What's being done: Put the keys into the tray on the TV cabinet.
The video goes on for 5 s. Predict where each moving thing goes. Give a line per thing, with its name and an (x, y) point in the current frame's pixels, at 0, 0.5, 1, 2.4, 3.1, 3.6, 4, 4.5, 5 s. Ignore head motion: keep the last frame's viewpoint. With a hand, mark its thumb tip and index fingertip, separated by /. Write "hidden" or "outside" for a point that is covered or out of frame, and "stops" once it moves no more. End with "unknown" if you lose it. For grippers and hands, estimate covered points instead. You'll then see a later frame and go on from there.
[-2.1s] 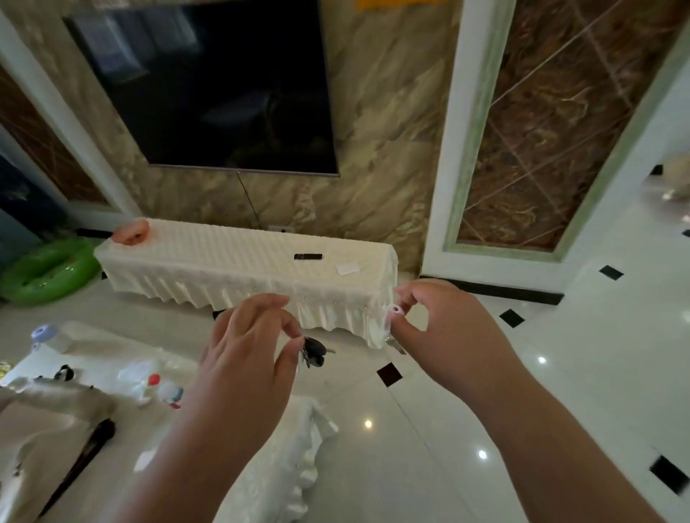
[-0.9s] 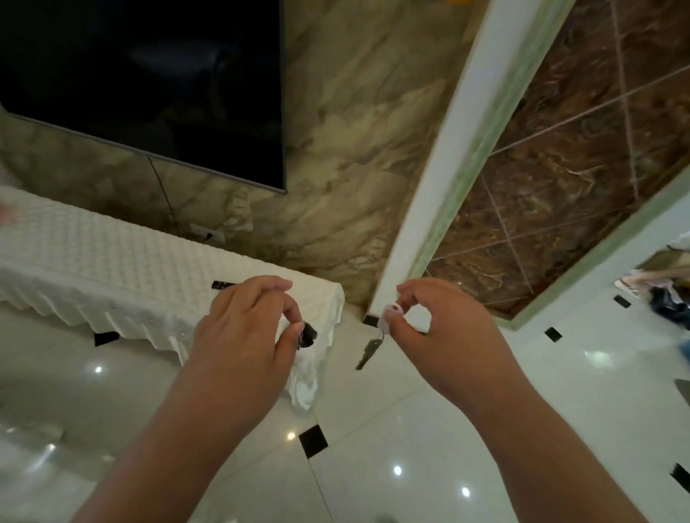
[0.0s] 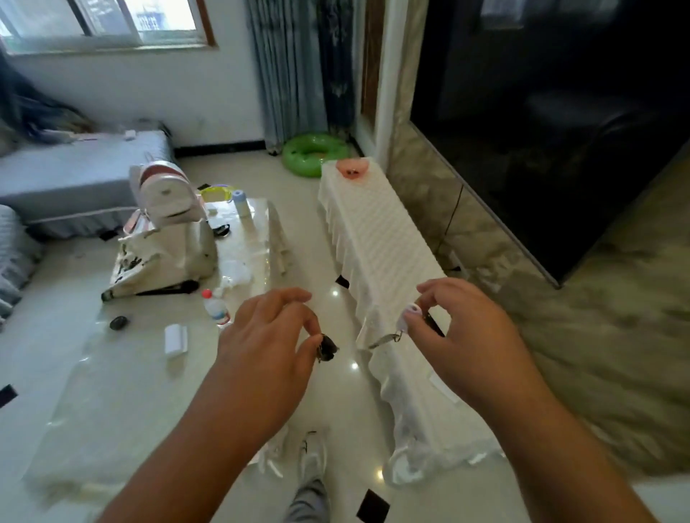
bunch of black-headed keys with white fob: (326, 348) (268, 248) (239, 199) (278, 84) (244, 68) (257, 48) (291, 37) (332, 50) (341, 79)
metal key with white tag: (394, 335) (324, 249) (288, 205) (297, 86) (263, 74) (275, 57) (314, 53) (342, 66) (349, 101)
left hand: (317, 339)/(320, 336) (262, 243)/(263, 240) (235, 189)/(238, 190) (274, 83)/(275, 83) (241, 66)/(241, 65) (253, 47)/(253, 46) (288, 37)/(288, 36) (330, 50)/(330, 49) (341, 77)/(342, 77)
right hand: (404, 310)/(410, 314) (314, 224)/(322, 227) (278, 181)/(282, 182) (293, 69)/(297, 69) (259, 60)/(262, 61) (273, 42)/(275, 44) (313, 39)/(315, 42) (343, 57)/(344, 60) (350, 95)/(349, 97)

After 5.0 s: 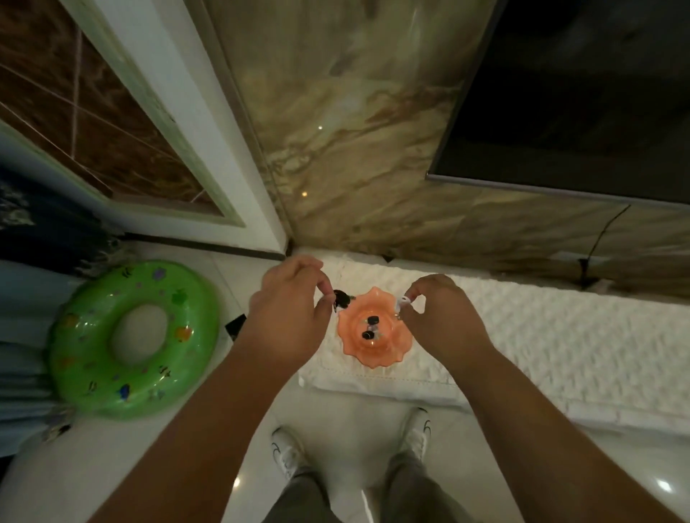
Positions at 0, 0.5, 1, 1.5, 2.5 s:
bunch of black-headed keys with white fob: (341, 300) (363, 322) (366, 316) (367, 327) (368, 344)
metal key with white tag: (401, 305) (405, 338) (395, 346) (380, 332) (380, 332)
left hand: (330, 295)/(328, 292) (355, 317)/(357, 315) (360, 315)/(359, 314) (367, 327)/(365, 327) (364, 343)/(362, 340)
right hand: (403, 299)/(406, 303) (403, 333)/(407, 334) (399, 343)/(401, 341) (403, 345)/(400, 340) (403, 328)/(402, 322)

